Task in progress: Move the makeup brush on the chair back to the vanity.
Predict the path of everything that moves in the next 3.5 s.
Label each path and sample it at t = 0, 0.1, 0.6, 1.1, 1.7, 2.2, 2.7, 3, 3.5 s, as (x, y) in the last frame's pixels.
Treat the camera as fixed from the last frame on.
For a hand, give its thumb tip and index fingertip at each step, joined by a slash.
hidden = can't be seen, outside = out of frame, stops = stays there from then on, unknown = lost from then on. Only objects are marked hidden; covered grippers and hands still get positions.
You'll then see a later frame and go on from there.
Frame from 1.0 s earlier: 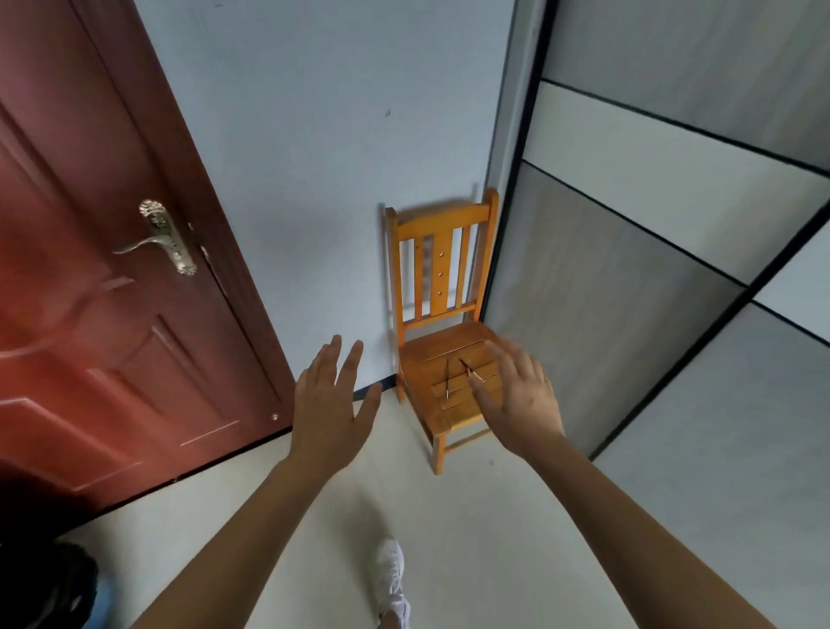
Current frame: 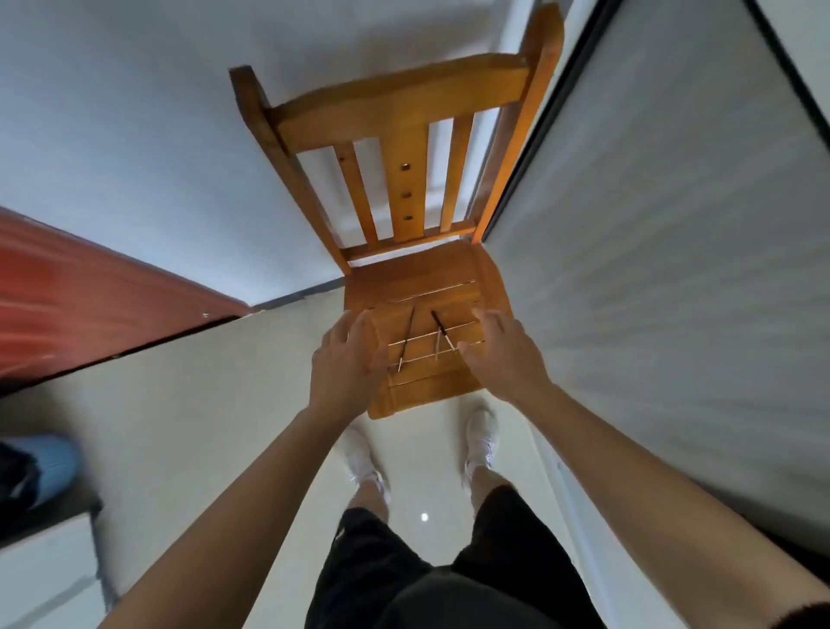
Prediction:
thin dark makeup brush: (406, 340) (406, 340) (406, 340) (396, 326) (161, 326) hidden hidden hidden hidden
black-tipped makeup brush with small pink brush: (442, 331) (442, 331) (442, 331) (431, 329) (272, 286) outside hidden hidden hidden
left hand: (394, 328)/(370, 301) (397, 337)/(375, 316) (410, 347)/(395, 340) (393, 350)/(391, 348) (197, 387)/(177, 380) unknown
right hand: (459, 332)/(477, 302) (459, 336)/(478, 308) (430, 341)/(450, 327) (432, 337)/(435, 338) (279, 311)/(291, 296) outside unknown

